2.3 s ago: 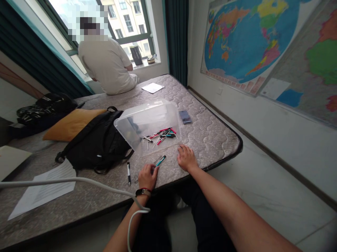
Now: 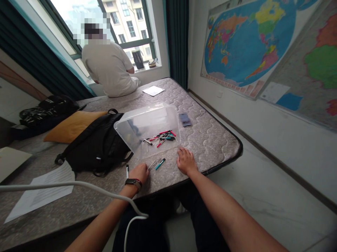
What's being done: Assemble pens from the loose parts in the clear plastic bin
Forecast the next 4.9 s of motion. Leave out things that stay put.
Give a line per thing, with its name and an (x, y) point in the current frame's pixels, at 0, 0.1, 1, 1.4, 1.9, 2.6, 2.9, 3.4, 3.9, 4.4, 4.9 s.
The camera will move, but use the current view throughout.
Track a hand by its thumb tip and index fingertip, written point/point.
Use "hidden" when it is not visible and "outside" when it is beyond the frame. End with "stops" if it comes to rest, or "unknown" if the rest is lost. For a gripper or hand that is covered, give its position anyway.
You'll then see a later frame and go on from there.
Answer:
left hand: (148, 169)/(147, 170) (151, 160)/(151, 162) (150, 145)/(151, 145) (155, 140)/(153, 140) (152, 160)/(151, 160) (153, 149)/(153, 148) (150, 142)/(150, 140) (152, 139)/(152, 139) (155, 138)/(154, 138) (157, 140)/(155, 139) (157, 141)/(153, 141)

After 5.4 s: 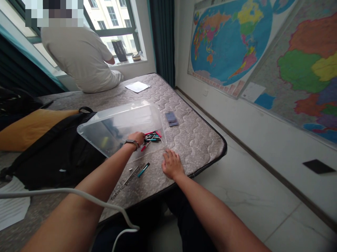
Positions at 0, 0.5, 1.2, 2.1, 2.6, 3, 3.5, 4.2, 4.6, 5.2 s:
teal pen barrel: (143, 169) (143, 169) (143, 169) (143, 169) (143, 169) (143, 169) (143, 165) (154, 163) stops
left hand: (145, 139)/(144, 140) (146, 140)/(145, 141) (143, 142)/(142, 141) (128, 186)/(126, 183) (128, 186)/(129, 186) (125, 188)/(127, 186) (124, 188)/(127, 186) (129, 180)/(127, 181) (127, 181)/(127, 178) (126, 180)/(127, 176)
right hand: (164, 162)/(163, 155) (164, 162)/(163, 155) (164, 162)/(163, 155) (164, 162)/(162, 156) (163, 163)/(162, 157) (156, 164)/(153, 160) (142, 168)/(141, 167) (155, 167)/(154, 164) (153, 165)/(154, 166) (153, 165)/(154, 166)

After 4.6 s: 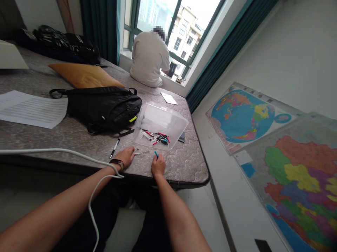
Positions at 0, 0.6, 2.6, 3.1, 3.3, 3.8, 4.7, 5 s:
left hand: (134, 154)/(134, 152) (134, 153)/(135, 151) (159, 140)/(156, 140) (151, 145)/(149, 146) (153, 149)/(151, 150) (153, 148)/(151, 150) (155, 150)/(152, 151) (155, 151)/(152, 150)

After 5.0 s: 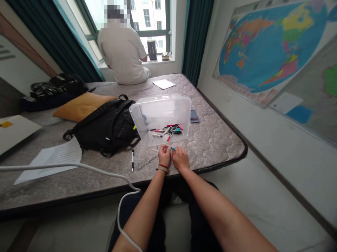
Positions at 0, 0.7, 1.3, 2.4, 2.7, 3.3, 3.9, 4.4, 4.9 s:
left hand: (171, 147)/(168, 148) (172, 140)/(171, 141) (165, 135)/(165, 135) (162, 153)/(159, 152) (160, 152)/(157, 151) (165, 152)/(162, 154) (165, 152)/(163, 155) (163, 151)/(163, 148) (165, 151)/(165, 148)

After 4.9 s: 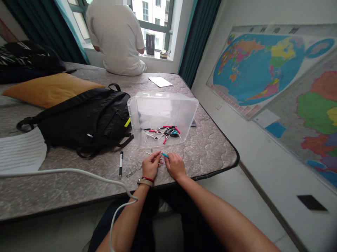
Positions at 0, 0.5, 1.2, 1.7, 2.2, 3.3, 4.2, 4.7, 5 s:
teal pen barrel: (165, 155) (166, 155) (173, 153) (174, 153) (176, 154) (172, 152) stops
left hand: (162, 155)/(161, 151) (165, 157)/(164, 150) (166, 160)/(166, 162) (166, 161)/(167, 162) (166, 163)/(166, 164) (155, 167)/(157, 166) (136, 167)/(139, 166) (139, 167)/(145, 163) (157, 161)/(160, 160)
right hand: (166, 158)/(167, 159) (166, 158)/(167, 160) (172, 154)/(171, 155) (174, 154)/(171, 155) (176, 155)/(171, 154) (171, 155)/(169, 156) (170, 155)/(170, 154) (172, 155)/(171, 153) (172, 155)/(171, 152)

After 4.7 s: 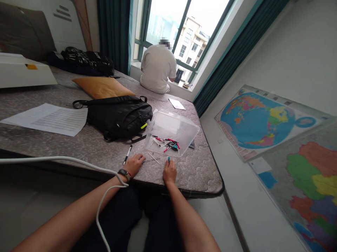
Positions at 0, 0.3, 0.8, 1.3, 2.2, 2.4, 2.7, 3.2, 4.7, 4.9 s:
thin white pen refill: (154, 158) (156, 157) (160, 154) (164, 151) (170, 152) (170, 153) (168, 156) hidden hidden hidden
left hand: (141, 161)/(146, 160) (155, 162)/(158, 162) (157, 156)/(158, 157) (162, 143)/(160, 144) (170, 147)/(169, 147) (170, 147)/(168, 147) (171, 155)/(170, 155) (155, 170)/(157, 172) (167, 148)/(164, 146) (170, 149)/(166, 147)

